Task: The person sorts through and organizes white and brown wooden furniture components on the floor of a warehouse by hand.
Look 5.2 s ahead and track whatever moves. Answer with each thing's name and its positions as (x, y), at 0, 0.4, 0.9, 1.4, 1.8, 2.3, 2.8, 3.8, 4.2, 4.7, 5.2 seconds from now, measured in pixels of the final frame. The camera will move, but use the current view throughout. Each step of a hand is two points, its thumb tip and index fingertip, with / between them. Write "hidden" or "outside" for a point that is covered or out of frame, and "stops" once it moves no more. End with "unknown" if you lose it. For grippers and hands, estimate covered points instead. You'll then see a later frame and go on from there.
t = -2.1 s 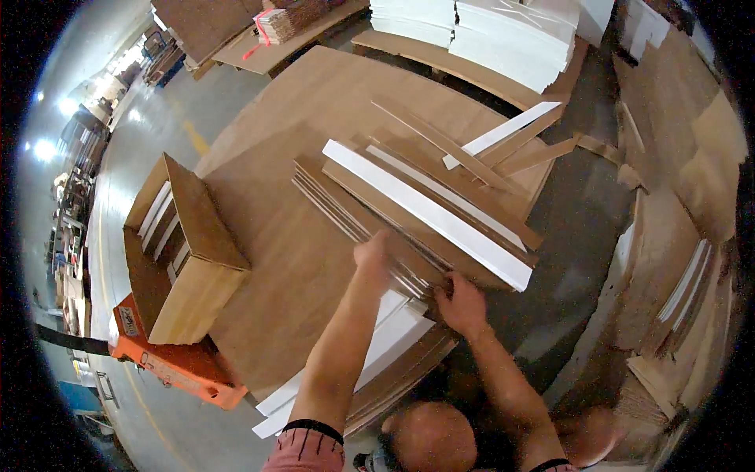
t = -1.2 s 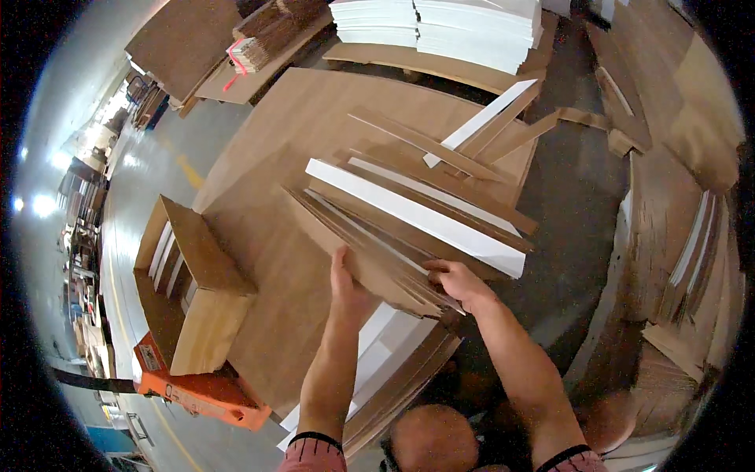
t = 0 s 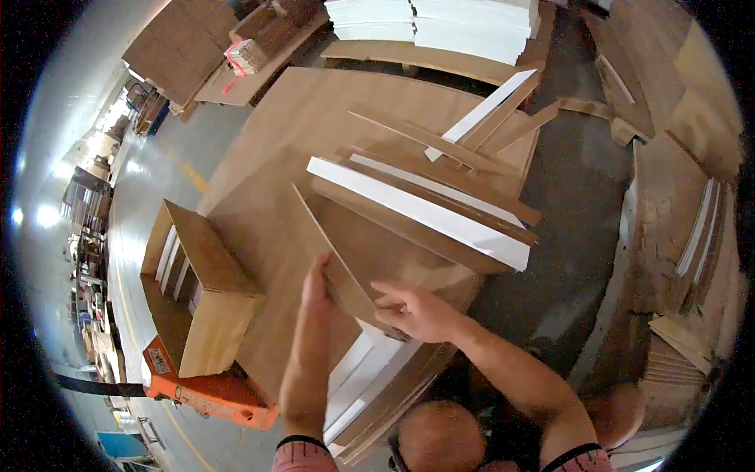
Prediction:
bundle of brown and white strips: (344, 269) (290, 274) (292, 267) (285, 299) (313, 314) (309, 318) (309, 308) (674, 235) (686, 242) (699, 246) (693, 254)
left hand: (326, 252)/(338, 253) (291, 281)/(274, 279) (306, 282)/(282, 276) (288, 345)/(267, 325) (304, 361)/(285, 343) (307, 358)/(283, 340) (309, 334)/(287, 316) (699, 216)/(678, 226) (714, 222)/(701, 223) (725, 226)/(712, 225) (715, 231)/(703, 235)
right hand: (384, 315)/(381, 290) (456, 260)/(453, 239) (458, 272)/(456, 254) (459, 258)/(455, 236) (367, 258)/(379, 238) (331, 264)/(339, 256) (336, 274)/(332, 259) (711, 308)/(709, 296) (727, 289)/(725, 283) (724, 284)/(724, 276) (723, 280)/(723, 271)

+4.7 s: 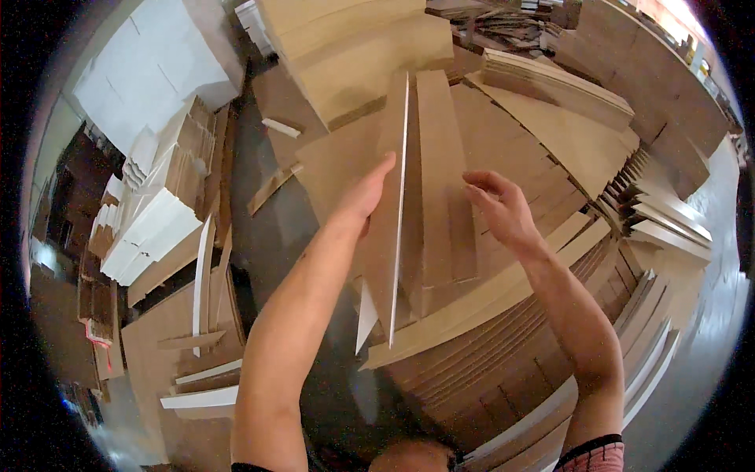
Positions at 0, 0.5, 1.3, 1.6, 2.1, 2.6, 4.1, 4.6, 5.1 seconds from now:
bundle of brown and white strips: (387, 212) (414, 209) (416, 213) (391, 213) (356, 246) (345, 245) (386, 213) (399, 214) (397, 220)
left hand: (392, 152)/(397, 162) (411, 158)/(416, 171) (430, 219)/(395, 175) (398, 201)/(363, 165) (333, 283)/(367, 243) (338, 294)/(362, 276) (387, 251)/(364, 213) (393, 233)/(371, 211) (392, 227)/(378, 216)
right hand: (473, 189)/(470, 177) (458, 194)/(456, 180) (452, 197)/(447, 178) (461, 192)/(461, 170) (364, 192)/(351, 200) (347, 196)/(345, 212) (463, 188)/(470, 163) (467, 185)/(475, 161) (453, 201)/(462, 177)

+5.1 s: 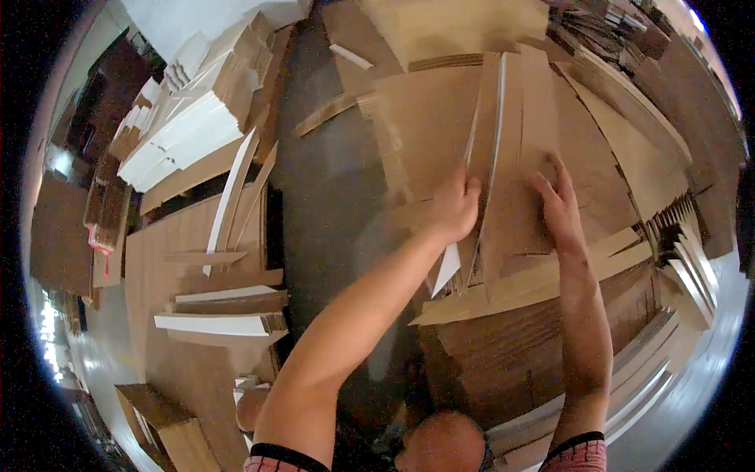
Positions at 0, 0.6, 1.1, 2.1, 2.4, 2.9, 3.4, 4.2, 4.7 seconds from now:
bundle of brown strips: (218, 340) (218, 340) (218, 340) (218, 340) (221, 342) (227, 356) (187, 364) (405, 167) (447, 154)
left hand: (479, 180)/(459, 165) (273, 341)/(276, 321) (210, 401)/(214, 394) (241, 340)/(251, 336) (251, 340)/(255, 336) (226, 348)/(240, 338) (175, 359)/(186, 344) (413, 149)/(407, 157) (455, 137)/(442, 146)
right hand: (540, 174)/(549, 154) (529, 154)/(534, 107) (213, 310)/(210, 299) (289, 335)/(291, 326) (280, 336)/(286, 330) (270, 355)/(281, 348) (255, 378)/(272, 357) (428, 374)/(402, 340) (503, 313)/(470, 280)

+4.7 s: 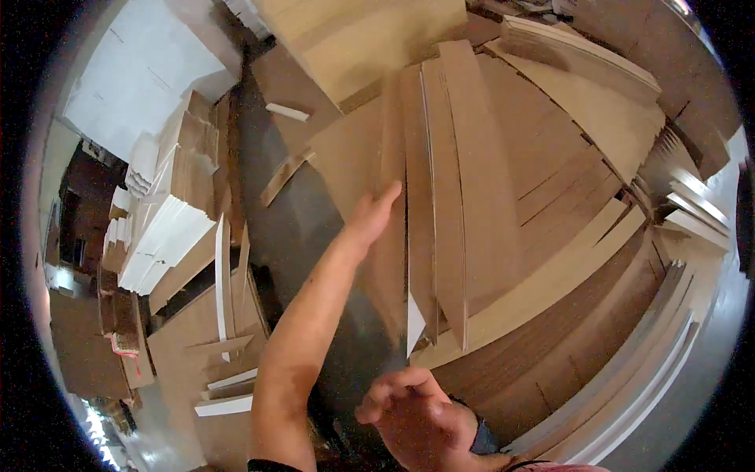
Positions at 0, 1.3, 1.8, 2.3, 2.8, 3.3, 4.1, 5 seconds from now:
bundle of brown strips: (389, 206) (377, 199) (390, 199) (399, 200) (405, 197) (403, 198) (413, 203) (397, 203)
left hand: (396, 181)/(392, 187) (387, 187)/(382, 183) (393, 181)/(399, 191) (395, 179)/(389, 188) (407, 200)/(366, 168) (394, 210)/(361, 171) (402, 196)/(383, 178) (251, 441)/(252, 431)
right hand: (439, 396)/(400, 374) (438, 391)/(401, 374) (433, 394)/(394, 376) (418, 389)/(377, 372) (423, 393)/(390, 378) (419, 393)/(392, 386) (389, 405)/(353, 387) (290, 410)/(290, 396)

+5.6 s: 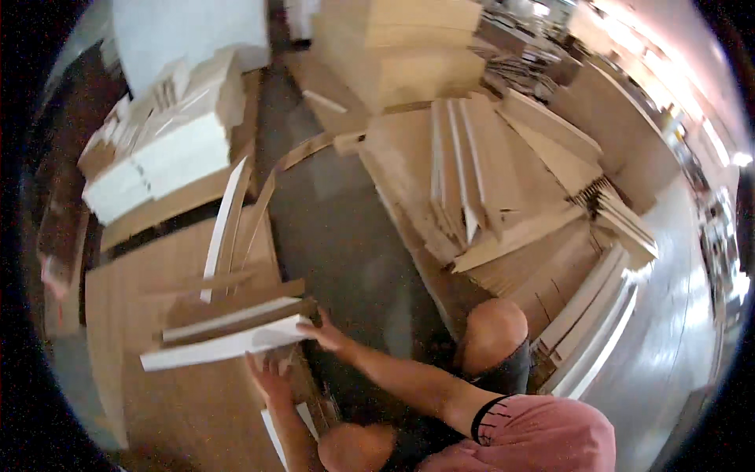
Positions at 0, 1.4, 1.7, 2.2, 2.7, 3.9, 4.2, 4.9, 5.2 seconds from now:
bundle of white strips: (226, 346) (236, 289) (403, 180) (460, 140) (463, 146) (456, 149) (461, 145) stops
left hand: (253, 354)/(262, 345) (230, 294)/(242, 276) (392, 170)/(392, 185) (458, 128)/(454, 142) (460, 133)/(450, 150) (455, 149)/(451, 150) (466, 149)/(456, 149) (448, 196)/(439, 198) (438, 196)/(434, 198)
right hand: (304, 319)/(322, 299) (407, 301)/(406, 252) (467, 214)/(455, 199) (527, 189)/(511, 176) (532, 193)/(516, 179) (521, 195)/(502, 182) (528, 189)/(514, 176) (519, 204)/(501, 190) (516, 205)/(499, 192)

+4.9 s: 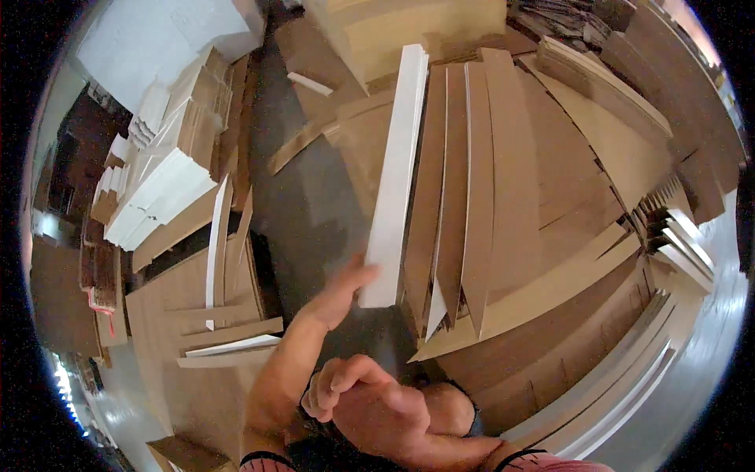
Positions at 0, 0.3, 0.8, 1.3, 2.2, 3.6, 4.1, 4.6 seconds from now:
bundle of white strips: (398, 177) (398, 168) (398, 171) (399, 172) (404, 169) (335, 231) stops
left hand: (377, 266)/(383, 249) (366, 264)/(377, 249) (383, 271)/(390, 252) (375, 258)/(356, 227) (418, 189)/(381, 140) (221, 388)/(206, 368) (213, 400)/(198, 382) (218, 389)/(199, 372)
right hand: (400, 391)/(347, 388) (396, 390)/(346, 388) (382, 392)/(331, 389) (404, 401)/(351, 401) (405, 376)/(350, 384) (296, 377)/(293, 366) (251, 352)/(247, 335) (271, 364)/(260, 351)

